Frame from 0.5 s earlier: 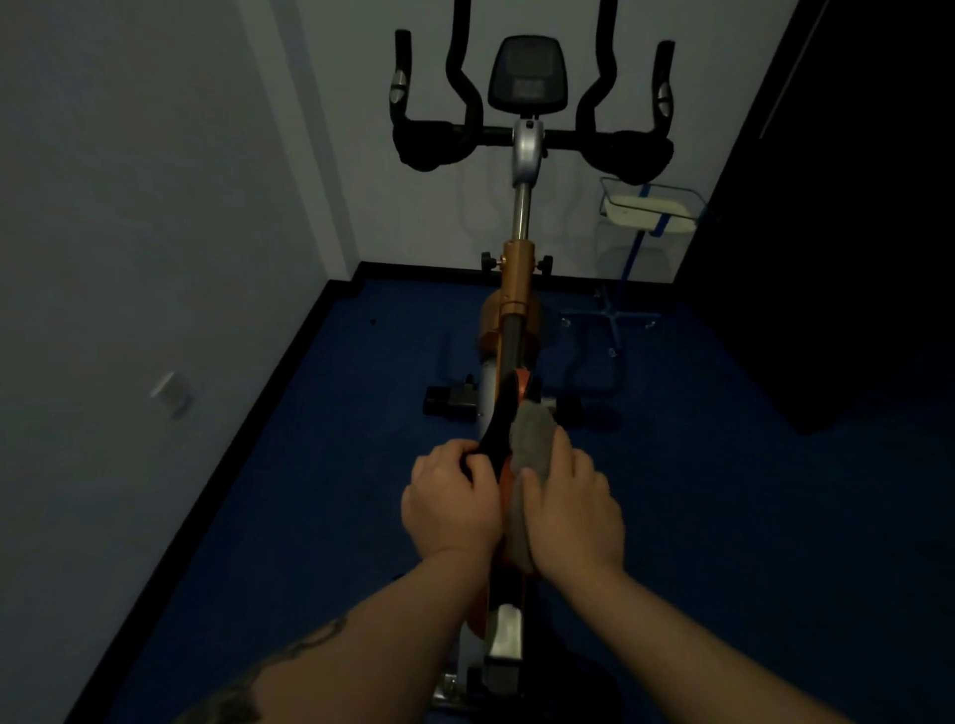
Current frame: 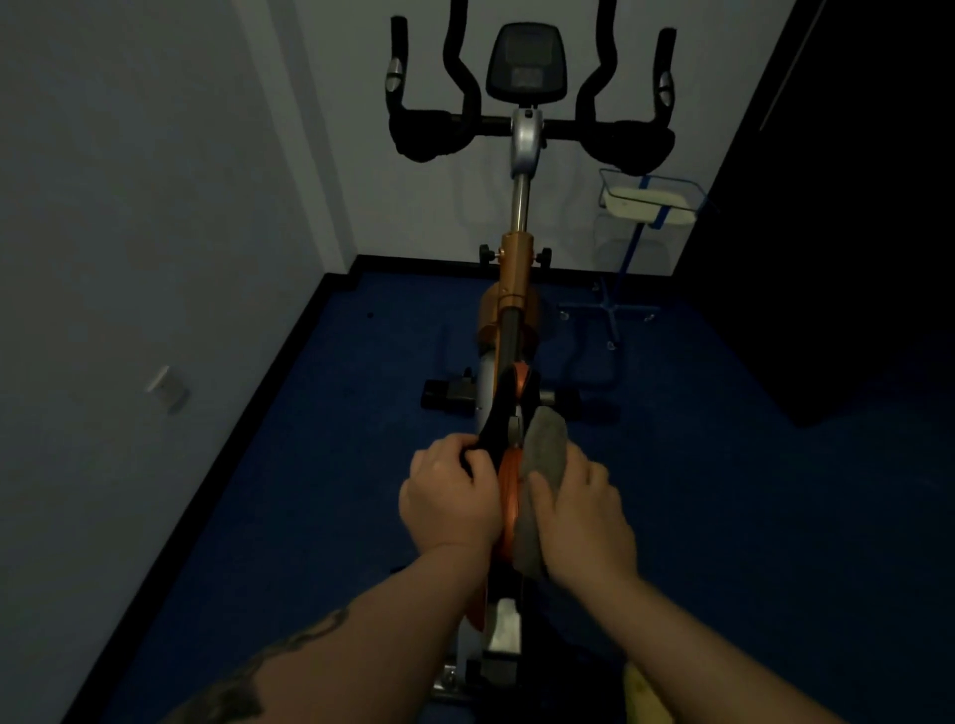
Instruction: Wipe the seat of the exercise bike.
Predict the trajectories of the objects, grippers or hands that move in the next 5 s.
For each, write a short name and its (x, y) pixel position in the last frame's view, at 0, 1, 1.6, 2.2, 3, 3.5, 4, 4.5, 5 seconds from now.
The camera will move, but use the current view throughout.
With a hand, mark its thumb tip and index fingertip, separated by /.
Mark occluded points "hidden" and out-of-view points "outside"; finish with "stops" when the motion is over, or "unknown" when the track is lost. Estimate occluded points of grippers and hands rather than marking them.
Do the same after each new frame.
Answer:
gray rag: (542, 463) (527, 444) (482, 427) (471, 464) (447, 455) (483, 418) (502, 419) (510, 435) (535, 442)
left hand: (468, 446)/(475, 436) (459, 445)/(469, 445) (462, 477)/(445, 460) (454, 485)/(447, 468) (456, 485)/(451, 480) (499, 455)/(455, 446) (469, 438)/(469, 450) (463, 440)/(465, 435) (461, 480)/(454, 450)
right hand: (538, 464)/(564, 437) (520, 446)/(550, 404) (483, 416)/(483, 417) (495, 478)/(455, 453) (454, 450)/(442, 452) (501, 421)/(477, 412) (507, 443)/(513, 390) (517, 452)/(523, 405) (544, 465)/(548, 438)

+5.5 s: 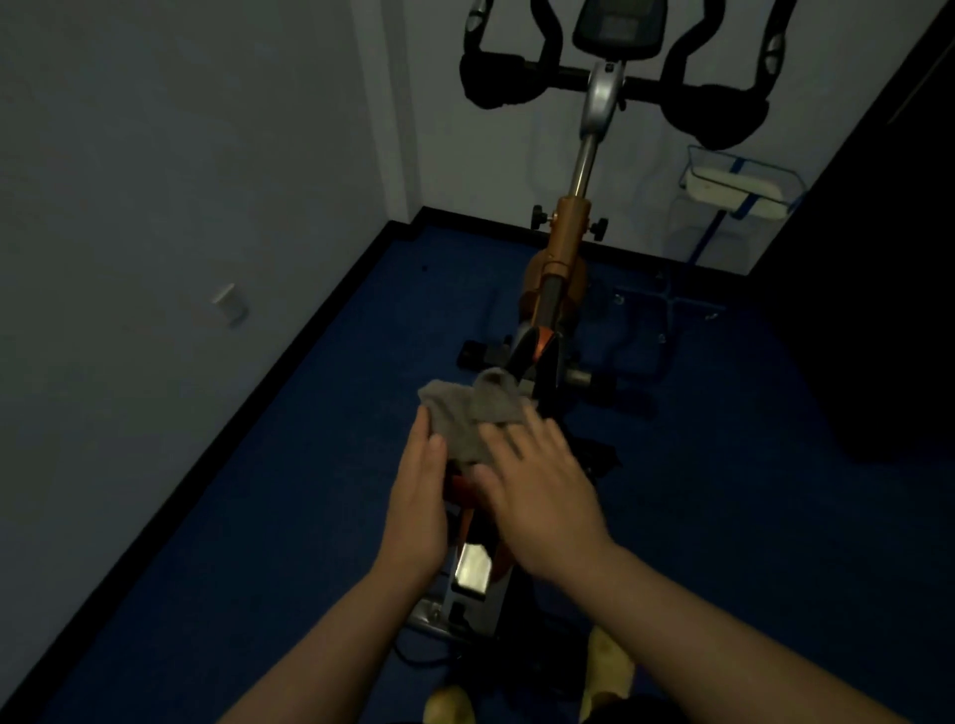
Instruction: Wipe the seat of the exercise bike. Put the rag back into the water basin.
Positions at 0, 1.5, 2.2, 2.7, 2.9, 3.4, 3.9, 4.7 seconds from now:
gray rag: (475, 415) (668, 342) outside outside outside outside outside (802, 132)
left hand: (444, 429)/(434, 400) (635, 316)/(623, 306) outside outside outside outside (896, 139)/(877, 143) (761, 134)/(756, 140)
right hand: (478, 469)/(480, 428) (733, 299)/(743, 253) outside outside outside outside outside (800, 123)/(808, 127)

